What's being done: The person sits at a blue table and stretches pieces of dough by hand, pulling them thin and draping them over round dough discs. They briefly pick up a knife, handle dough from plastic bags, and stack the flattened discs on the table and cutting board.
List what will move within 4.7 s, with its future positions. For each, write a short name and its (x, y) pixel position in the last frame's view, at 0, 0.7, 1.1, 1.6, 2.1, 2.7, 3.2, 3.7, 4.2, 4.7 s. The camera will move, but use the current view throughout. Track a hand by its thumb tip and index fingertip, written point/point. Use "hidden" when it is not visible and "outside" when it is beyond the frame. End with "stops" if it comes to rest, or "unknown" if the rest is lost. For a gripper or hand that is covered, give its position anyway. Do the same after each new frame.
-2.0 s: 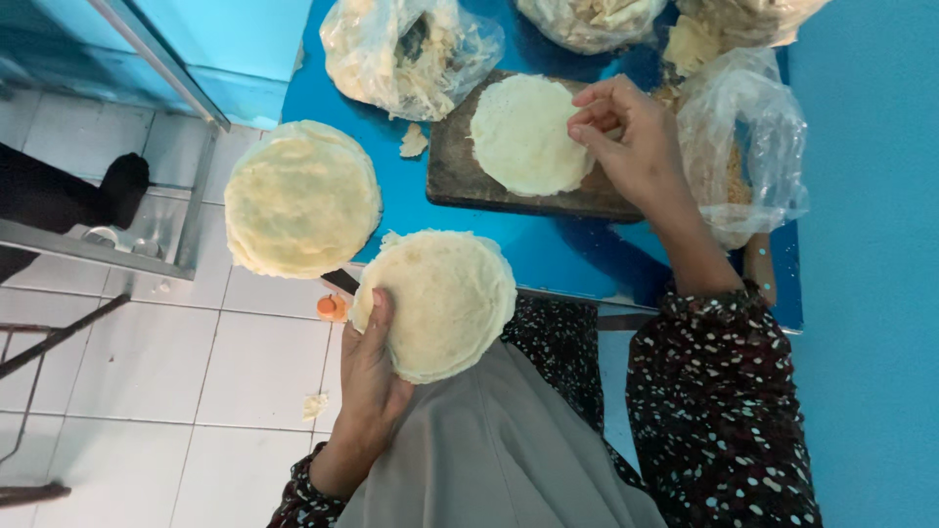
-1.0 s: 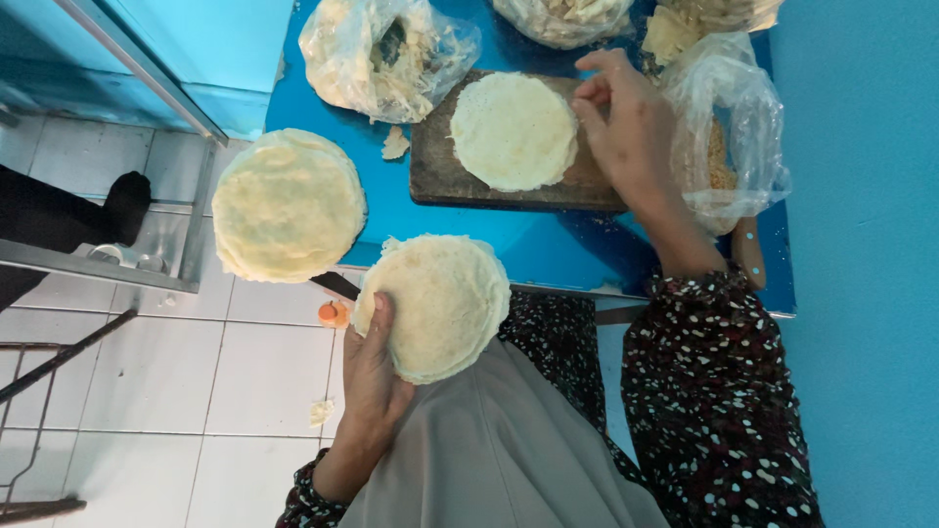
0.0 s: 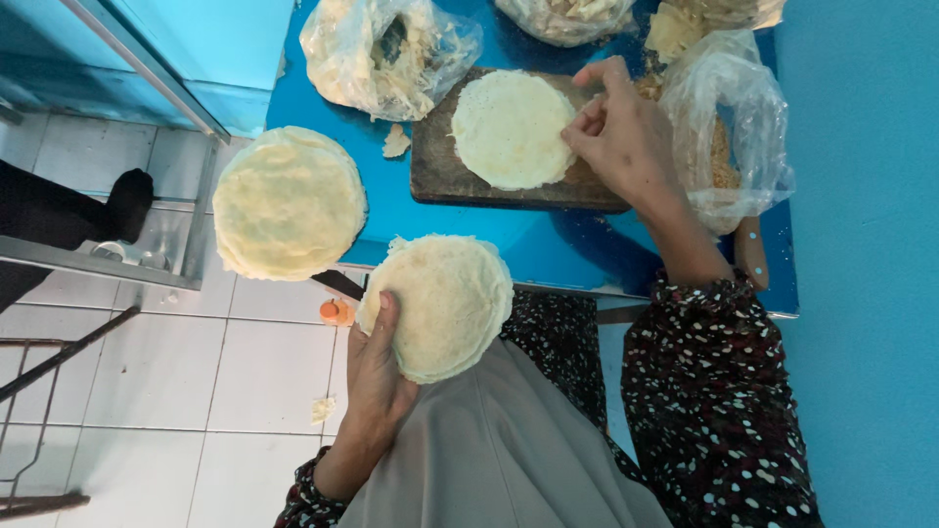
thin stack of round dough wrappers: (439, 308) (439, 303) (454, 284) (475, 253) (497, 251) (449, 299) (425, 288) (369, 274) (371, 277) (388, 281)
single thin dough wrapper: hidden hidden hidden hidden hidden (575, 244) (608, 212) (597, 157) (528, 135) (524, 134)
left hand: (385, 295)/(411, 272) (381, 295)/(412, 272) (372, 279)/(429, 253) (426, 273)/(446, 220) (496, 300)/(449, 225) (406, 288)/(417, 251) (371, 282)/(381, 252) (323, 283)/(320, 248) (331, 286)/(326, 253) (346, 286)/(346, 254)
right hand: (568, 132)/(585, 84) (509, 164)/(511, 131) (503, 159)/(500, 131) (481, 304)/(496, 267) (478, 330)/(507, 258) (621, 222)/(633, 157) (698, 185)/(726, 116) (643, 130)/(658, 55) (568, 113)/(565, 49) (556, 130)/(558, 44)

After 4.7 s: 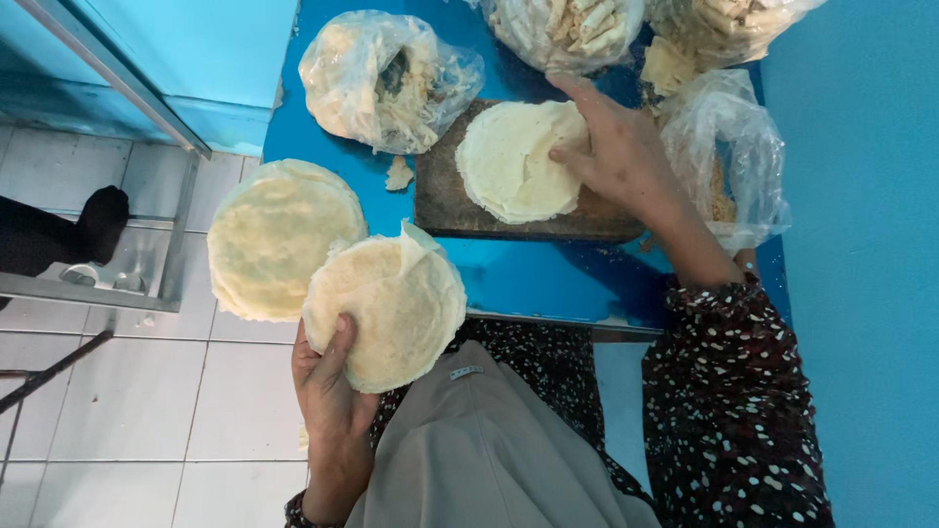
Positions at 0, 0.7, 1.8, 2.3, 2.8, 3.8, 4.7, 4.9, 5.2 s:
thin stack of round dough wrappers: (386, 311) (390, 314) (416, 314) (463, 271) (480, 307) (496, 340) (482, 338) (505, 340) (544, 369)
left hand: (344, 318)/(341, 283) (348, 321)/(346, 288) (378, 318)/(377, 281) (375, 296)/(418, 242) (413, 316)/(448, 264) (453, 356)/(489, 295) (463, 336)/(466, 322) (494, 358)/(499, 342) (527, 453)/(513, 385)
right hand: (553, 157)/(556, 74) (484, 177)/(473, 139) (540, 115)/(540, 76) (462, 354)/(469, 319) (519, 281)/(556, 233) (507, 346)/(544, 289) (511, 351)/(543, 291) (511, 367)/(545, 292) (530, 384)/(571, 355)

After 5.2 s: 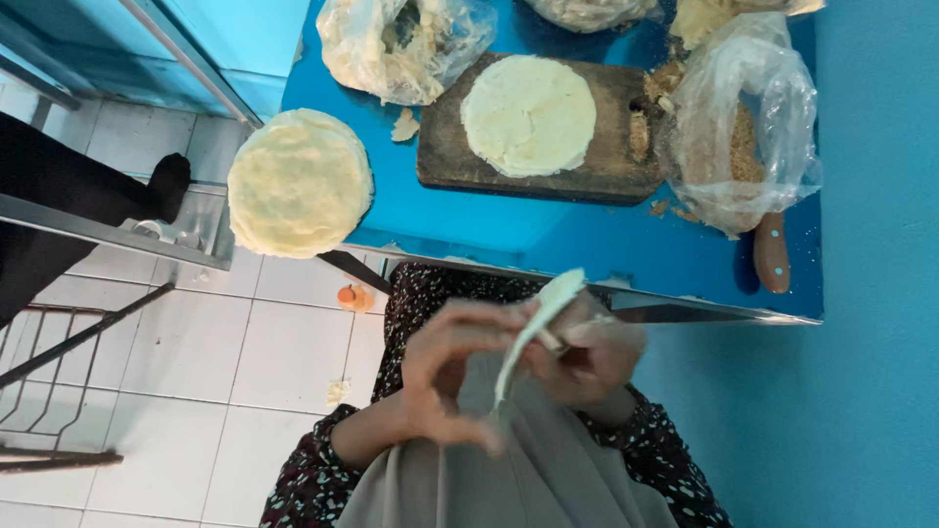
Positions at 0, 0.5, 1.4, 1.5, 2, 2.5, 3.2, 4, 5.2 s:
thin stack of round dough wrappers: (537, 326) (496, 296) (501, 309) (496, 301) (400, 264) (357, 255) (350, 257) (355, 266) (365, 267)
single thin dough wrapper: hidden hidden hidden hidden (571, 272) (585, 125) (537, 121) (546, 119) (535, 118)
left hand: (510, 402)/(503, 337) (464, 311)/(468, 302) (496, 355)/(480, 291) (490, 332)/(480, 278) (355, 272)/(361, 242) (307, 267)/(317, 234) (308, 267)/(316, 240) (314, 273)/(325, 247) (323, 271)/(332, 246)
right hand: (526, 343)/(567, 314) (518, 325)/(561, 265) (525, 298)/(536, 289) (524, 302)/(534, 293) (613, 270)/(609, 248) (615, 98)/(629, 67) (585, 126)/(589, 66) (602, 126)/(603, 89) (566, 138)/(566, 119)

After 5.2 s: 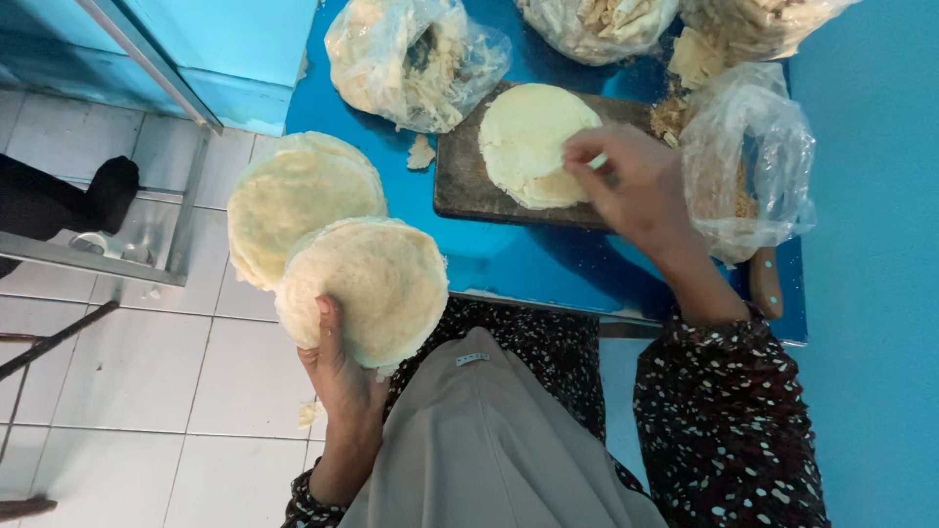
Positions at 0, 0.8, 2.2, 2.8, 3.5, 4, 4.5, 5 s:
thin stack of round dough wrappers: (364, 293) (414, 289) (520, 265) (514, 265) (526, 270) (529, 274) stops
left hand: (322, 300)/(326, 270) (344, 301)/(381, 267) (483, 321)/(496, 258) (469, 306)/(487, 262) (478, 328)/(503, 270) (485, 328)/(504, 264) (493, 331)/(506, 258) (513, 349)/(502, 260)
right hand: (571, 165)/(572, 147) (560, 190)/(570, 173) (527, 308)/(548, 294) (514, 336)/(541, 296) (513, 349)/(541, 309) (512, 330)/(537, 294) (504, 339)/(540, 303) (518, 330)/(542, 304)

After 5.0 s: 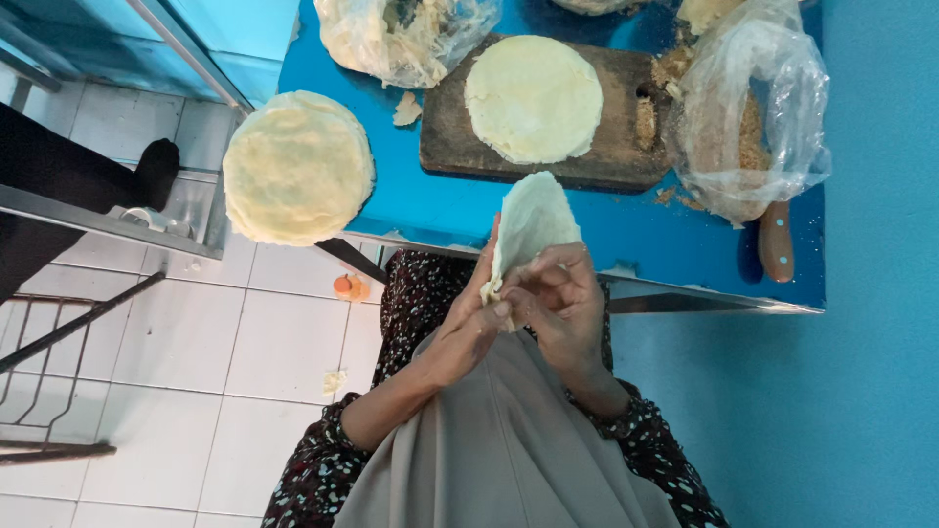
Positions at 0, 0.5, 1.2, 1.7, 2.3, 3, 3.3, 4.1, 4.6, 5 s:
thin stack of round dough wrappers: (531, 235) (534, 233) (528, 241) (540, 243) (538, 246) (537, 240) (517, 271) (509, 279) (511, 272) (507, 268)
left hand: (504, 310)/(500, 224) (508, 309)/(499, 224) (486, 297)/(508, 228) (505, 300)/(520, 232) (515, 312)/(519, 235) (502, 286)/(506, 234) (482, 277)/(509, 245) (469, 282)/(503, 265) (481, 283)/(499, 258) (467, 278)/(494, 251)
right hand: (513, 293)/(537, 267) (513, 288)/(537, 258) (551, 270)/(566, 244) (520, 301)/(559, 256) (525, 293)/(550, 260) (519, 284)/(547, 251) (544, 280)/(561, 242) (505, 286)/(535, 267) (523, 257)/(539, 250) (514, 276)/(541, 248)

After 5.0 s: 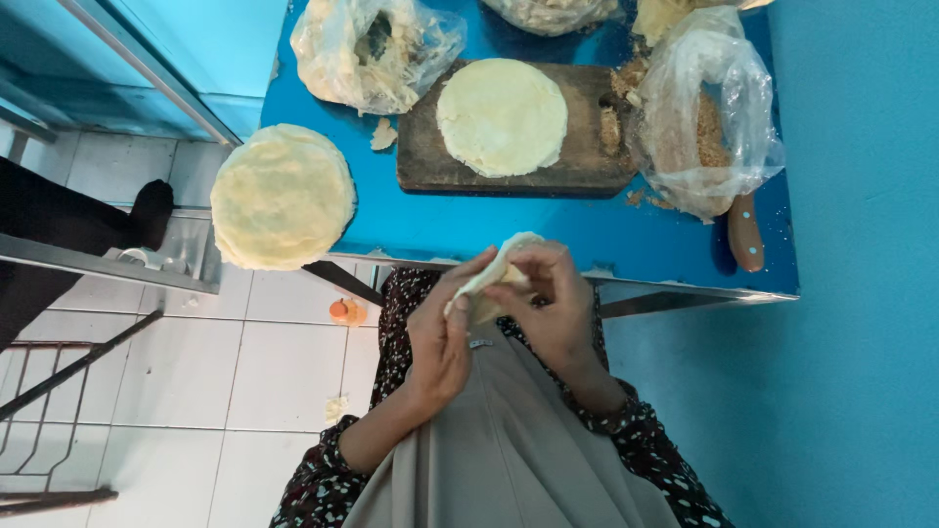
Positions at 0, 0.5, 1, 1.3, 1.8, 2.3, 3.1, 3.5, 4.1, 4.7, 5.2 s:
thin stack of round dough wrappers: (493, 279) (483, 297) (455, 295) (445, 297) (379, 286) (289, 262) (303, 275) (344, 283) (365, 276) (451, 261) (494, 241)
single thin dough wrapper: hidden hidden (511, 300) (493, 314) (490, 294) (623, 231) (524, 121) (514, 121) (501, 115) stops
left hand: (454, 290)/(478, 263) (450, 303)/(478, 275) (425, 286)/(432, 277) (415, 293)/(417, 283) (316, 293)/(331, 267) (231, 278)/(249, 253) (244, 284)/(264, 263) (276, 287)/(296, 265) (308, 270)/(328, 247) (375, 227)/(423, 212) (441, 243)/(485, 229)
right hand: (501, 286)/(524, 257) (511, 280)/(529, 264) (524, 286)/(540, 273) (496, 306)/(508, 285) (519, 291)/(524, 258) (615, 226)/(619, 183) (560, 90)/(556, 47) (550, 95)/(558, 23) (494, 150)/(490, 119) (525, 209)/(529, 124) (518, 267)/(561, 220)

